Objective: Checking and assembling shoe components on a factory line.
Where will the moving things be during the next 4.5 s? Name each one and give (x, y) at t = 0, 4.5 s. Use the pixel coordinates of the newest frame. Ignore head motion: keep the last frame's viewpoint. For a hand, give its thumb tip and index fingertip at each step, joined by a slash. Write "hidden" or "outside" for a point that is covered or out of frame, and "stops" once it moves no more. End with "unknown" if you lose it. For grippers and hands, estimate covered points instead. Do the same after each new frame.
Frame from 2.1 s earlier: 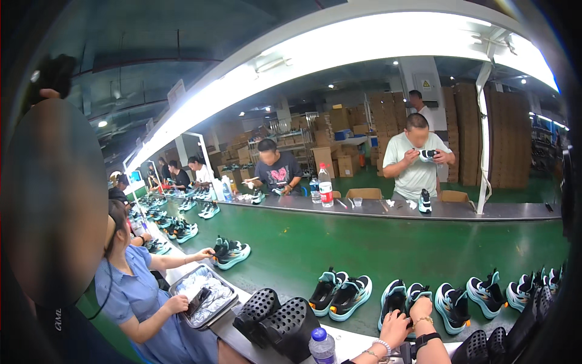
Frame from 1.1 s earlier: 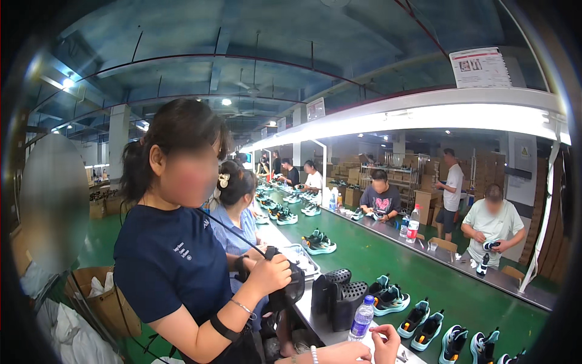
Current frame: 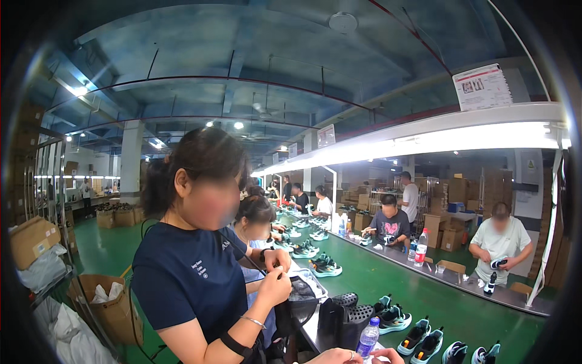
black and turquoise sneaker: (454, 354) (429, 341)
left hand: outside (439, 359)/(440, 347)
right hand: (375, 359)/(376, 354) outside

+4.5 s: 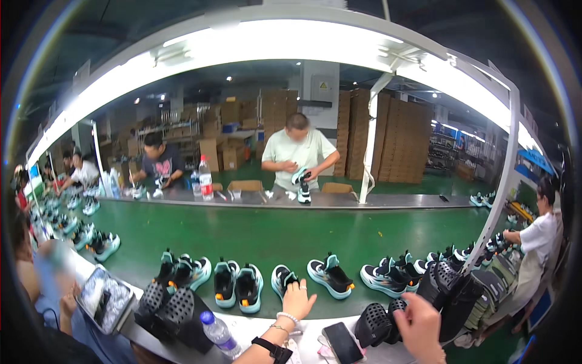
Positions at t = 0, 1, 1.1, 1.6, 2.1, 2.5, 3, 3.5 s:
black and turquoise sneaker: (285, 281) (311, 283) (310, 285) (315, 285) (315, 291) (309, 282) stops
black perforated shoe insert: (373, 321) (362, 291) (340, 296) hidden hidden hidden hidden hidden
black perforated shoe insert: (397, 314) hidden hidden hidden hidden (410, 309) (400, 290) (335, 288)
left hand: (314, 294)/(304, 282) (316, 283)/(309, 271) (317, 282)/(311, 275) (319, 275)/(312, 283) (322, 289)/(314, 273) (317, 277)/(307, 263) (337, 306)/(330, 298) (338, 305)/(332, 301)
right hand: (402, 318)/(412, 302) (363, 304)/(383, 301) (343, 301)/(362, 297) (316, 282)/(319, 286) (347, 309)/(352, 296) (407, 321)/(419, 307) (395, 308)/(411, 295) (334, 287)/(338, 285)

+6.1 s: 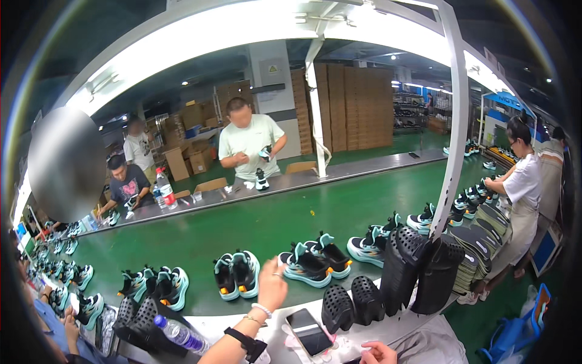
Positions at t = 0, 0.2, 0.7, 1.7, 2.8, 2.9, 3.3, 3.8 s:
black and turquoise sneaker: (305, 267) (298, 266) (293, 269) (282, 275) (339, 255) stops
black and turquoise sneaker: (328, 256) (328, 256) (328, 256) (328, 256) (301, 270) (292, 271) (308, 259) hidden
black perforated shoe insert: (337, 306) (333, 305) (339, 305) (286, 271) hidden hidden hidden hidden
black perforated shoe insert: (366, 297) (366, 297) (366, 297) (366, 297) (299, 273) (287, 277) hidden hidden
left hand: (281, 281)/(284, 265) (322, 281)/(315, 269) (308, 294)/(299, 291) (287, 299)/(283, 291) (296, 291)/(295, 284) (289, 286)/(288, 284) (305, 285)/(300, 284) (292, 285)/(289, 279)
right hand: (363, 352)/(361, 345) (340, 314)/(357, 304) (337, 312)/(357, 310) (280, 276)/(287, 276) (298, 281)/(314, 273) (284, 273)/(297, 269) (295, 261)/(296, 260) (256, 256)/(256, 248)

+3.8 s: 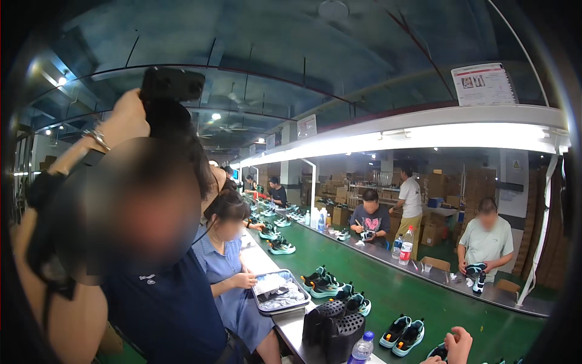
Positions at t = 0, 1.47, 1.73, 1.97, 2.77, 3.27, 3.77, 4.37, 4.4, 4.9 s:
right hand: (449, 335)/(452, 330) (272, 233)/(275, 214) outside outside (315, 145)/(348, 89) (329, 104)/(348, 90) (365, 86)/(361, 56) (439, 37)/(415, 79) (437, 62)/(417, 90) (331, 131)/(331, 139)

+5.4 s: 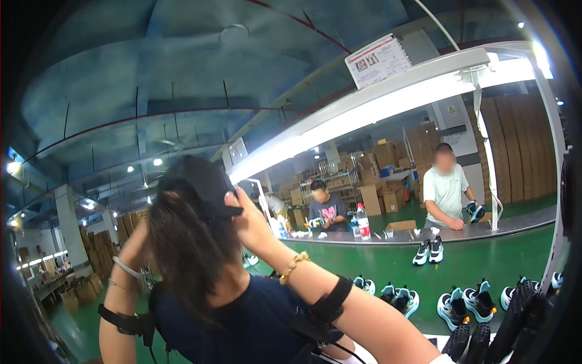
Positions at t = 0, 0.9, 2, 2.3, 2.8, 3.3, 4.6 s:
black and turquoise sneaker: (453, 308) (448, 305) (437, 308) (438, 306) (427, 304) stops
black and turquoise sneaker: (479, 302) (479, 302) (479, 302) (479, 302) (479, 302) (442, 302) (433, 300)
black perforated shoe insert: (457, 341) (460, 333) (439, 314) hidden hidden hidden hidden
black perforated shoe insert: (479, 341) (479, 341) (479, 341) (479, 341) (487, 331) (490, 334) hidden
left hand: (147, 205)/(164, 199) (444, 316)/(446, 310) (437, 329)/(439, 323) (437, 331)/(437, 324) (457, 319)/(462, 307) (450, 330)/(448, 324) (438, 316)/(438, 313)
right hand: (224, 205)/(230, 191) (465, 333)/(478, 329) (439, 307)/(447, 309) (442, 307)/(444, 310) (484, 335)/(498, 325) (489, 342)/(506, 331) (446, 315)/(451, 306)

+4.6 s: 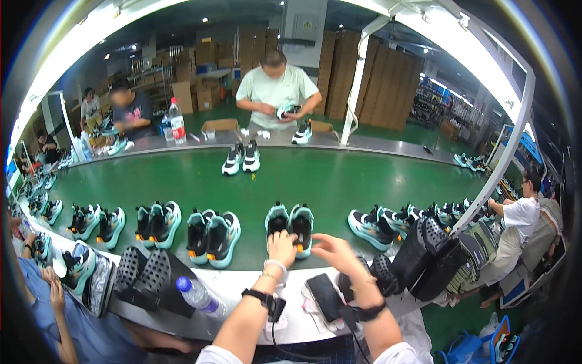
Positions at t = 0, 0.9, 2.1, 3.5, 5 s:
left hand: (303, 246)/(301, 241) (263, 316)/(257, 310) (289, 357)/(286, 353) (326, 334)/(326, 330) (383, 320)/(394, 314)
right hand: (322, 252)/(323, 238) (462, 298)/(462, 294) (282, 334)/(271, 325) (335, 336)/(334, 333) (396, 318)/(420, 309)

